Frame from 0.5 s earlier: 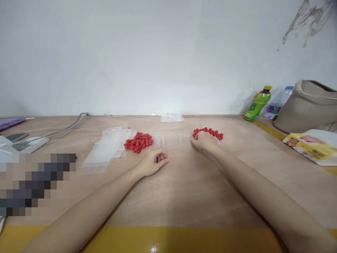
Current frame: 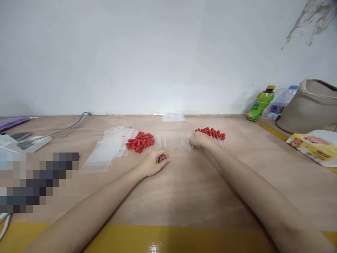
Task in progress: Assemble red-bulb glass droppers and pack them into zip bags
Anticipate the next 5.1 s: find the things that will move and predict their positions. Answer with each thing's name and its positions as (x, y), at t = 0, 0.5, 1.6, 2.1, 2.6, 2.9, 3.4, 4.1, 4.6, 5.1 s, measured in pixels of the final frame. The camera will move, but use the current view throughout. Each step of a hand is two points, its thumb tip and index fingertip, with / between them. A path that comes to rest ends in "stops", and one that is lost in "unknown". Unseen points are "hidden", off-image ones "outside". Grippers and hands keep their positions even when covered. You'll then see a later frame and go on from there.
clear glass dropper tube: (190, 141) (182, 149) (182, 151) (180, 154) (180, 158) (180, 158) (179, 161) (179, 160) (212, 131) hidden
red rubber bulb: hidden hidden (168, 157) (168, 153) (170, 159) (168, 158) (168, 160) (168, 159) (207, 124) hidden
left hand: (170, 160)/(168, 162) (155, 139)/(153, 139) (171, 157)/(172, 157) (170, 154)/(172, 154) (173, 159)/(174, 160) (174, 161)/(173, 160) (174, 163)/(174, 163) (173, 162)/(174, 158) stops
right hand: (192, 139)/(193, 142) (190, 153)/(185, 151) (189, 153)/(186, 154) (187, 156)/(184, 157) (186, 158)/(183, 160) (187, 159)/(183, 160) (182, 161)/(181, 163) (183, 161)/(184, 165) (210, 131)/(212, 135) (197, 137)/(202, 142)

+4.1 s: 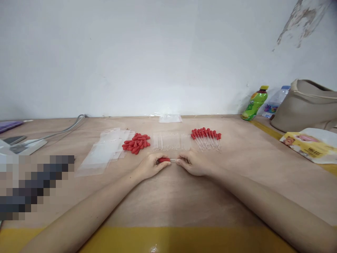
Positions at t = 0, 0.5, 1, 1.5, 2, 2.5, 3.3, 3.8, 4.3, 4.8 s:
clear glass dropper tube: (175, 160) (208, 131) hidden hidden hidden hidden hidden hidden hidden hidden
red rubber bulb: (164, 160) (203, 125) hidden hidden hidden hidden hidden hidden hidden hidden
clear glass dropper tube: hidden hidden hidden (188, 141) (185, 147) (184, 148) (180, 152) (177, 154) (178, 159) (177, 158)
left hand: (170, 163)/(171, 159) (168, 161)/(168, 157) (168, 161)/(169, 158) (166, 158)/(166, 155) (149, 145)/(150, 143) (149, 143)/(151, 141) (170, 158)/(167, 154) (168, 155)/(168, 156) (170, 160)/(172, 162) (171, 160)/(172, 160)
right hand: (179, 161)/(181, 166) (206, 131)/(208, 135) (194, 137)/(199, 142) (190, 139)/(192, 146) (187, 149)/(189, 151) (186, 152)/(185, 150) (185, 154)/(183, 155) (182, 158)/(181, 158) stops

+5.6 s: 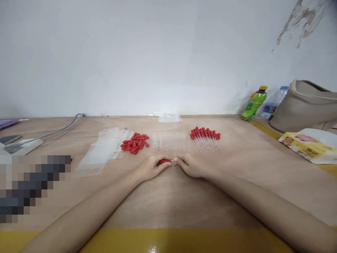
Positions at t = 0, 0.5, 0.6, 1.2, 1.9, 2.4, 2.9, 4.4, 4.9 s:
clear glass dropper tube: (175, 162) (210, 131) (212, 132) hidden hidden hidden hidden hidden hidden
red rubber bulb: (165, 162) (204, 126) (207, 126) (207, 130) hidden hidden hidden hidden hidden
clear glass dropper tube: hidden hidden hidden hidden (187, 141) (182, 146) (181, 151) (175, 155) (175, 158)
left hand: (170, 164)/(172, 162) (166, 161)/(169, 159) (166, 160)/(168, 160) (166, 161)/(169, 160) (160, 159)/(161, 159) (147, 145)/(150, 143) (161, 160)/(167, 160) (168, 159)/(170, 156) (168, 161)/(170, 161)
right hand: (176, 161)/(176, 167) (206, 132)/(208, 136) (209, 131)/(212, 135) (206, 134)/(208, 138) (189, 140)/(192, 144) (186, 147)/(184, 148) (186, 152)/(181, 153) (181, 157)/(177, 157) (180, 157)/(178, 160)

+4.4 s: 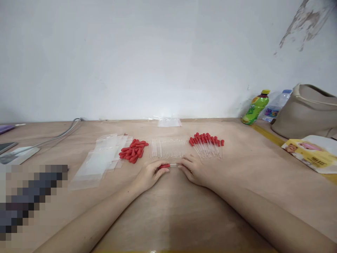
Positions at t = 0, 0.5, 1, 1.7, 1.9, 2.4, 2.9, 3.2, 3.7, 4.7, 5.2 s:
clear glass dropper tube: (175, 165) (176, 168) (175, 167) (214, 144) hidden hidden hidden hidden hidden hidden hidden
red rubber bulb: (165, 166) (164, 169) (164, 167) (209, 136) (209, 137) hidden hidden hidden hidden hidden hidden
clear glass dropper tube: hidden hidden hidden hidden hidden hidden (185, 150) (184, 152) (185, 150) (178, 166) (174, 163)
red rubber bulb: hidden hidden hidden hidden hidden hidden hidden hidden hidden (150, 143) (161, 163)
left hand: (168, 169)/(170, 166) (168, 171)/(170, 170) (168, 170)/(170, 168) (163, 166)/(164, 165) (163, 166)/(165, 165) (163, 166)/(165, 165) (163, 166)/(165, 164) (163, 166)/(164, 164) (148, 145)/(146, 147) (150, 145)/(152, 140) (164, 163)/(160, 161)
right hand: (182, 167)/(178, 167) (181, 168)/(179, 170) (178, 168)/(178, 171) (209, 141)/(211, 145) (206, 144)/(213, 150) (186, 148)/(189, 149) (185, 148)/(186, 147) (186, 149)/(187, 147) (185, 146)/(187, 147) (183, 167)/(183, 169) (180, 166)/(177, 164)

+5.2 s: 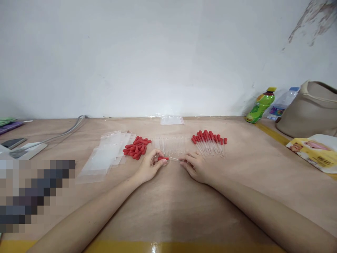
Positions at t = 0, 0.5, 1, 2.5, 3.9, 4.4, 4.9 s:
red rubber bulb: (163, 159) (165, 159) (168, 166) (167, 166) hidden hidden hidden
clear glass dropper tube: hidden hidden hidden hidden (185, 146) (183, 159) (183, 161)
left hand: (166, 160)/(163, 158) (168, 161)/(169, 159) (170, 167)/(172, 168) (171, 169)/(173, 166) (167, 165)/(170, 164) (151, 142)/(152, 143) (141, 139)/(142, 140)
right hand: (182, 163)/(179, 161) (182, 164)/(179, 161) (182, 166)/(177, 166) (180, 167)/(181, 171) (188, 144)/(189, 146) (189, 160)/(189, 161) (188, 161)/(187, 163)

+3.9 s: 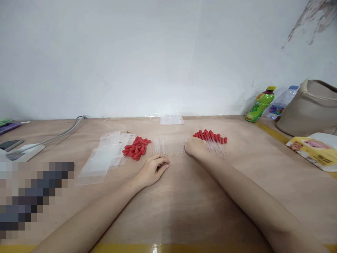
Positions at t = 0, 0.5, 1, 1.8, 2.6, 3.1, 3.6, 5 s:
clear glass dropper tube: (185, 146) (184, 159) (183, 161) (184, 160) (178, 161) (178, 166) (178, 164) (204, 140)
red rubber bulb: hidden hidden (140, 137) (163, 160) (168, 160) (168, 165) (167, 164) (198, 132)
left hand: (167, 165)/(171, 164) (151, 142)/(152, 143) (141, 139)/(142, 140) (166, 161)/(167, 160) (171, 164)/(172, 160) (171, 167)/(173, 166) (170, 167)/(170, 157) (169, 173)/(175, 162)
right hand: (188, 144)/(190, 145) (190, 160)/(189, 161) (189, 161)/(188, 163) (189, 160)/(187, 162) (183, 165)/(182, 166) (184, 167)/(182, 169) (184, 165)/(183, 165) (203, 139)/(205, 145)

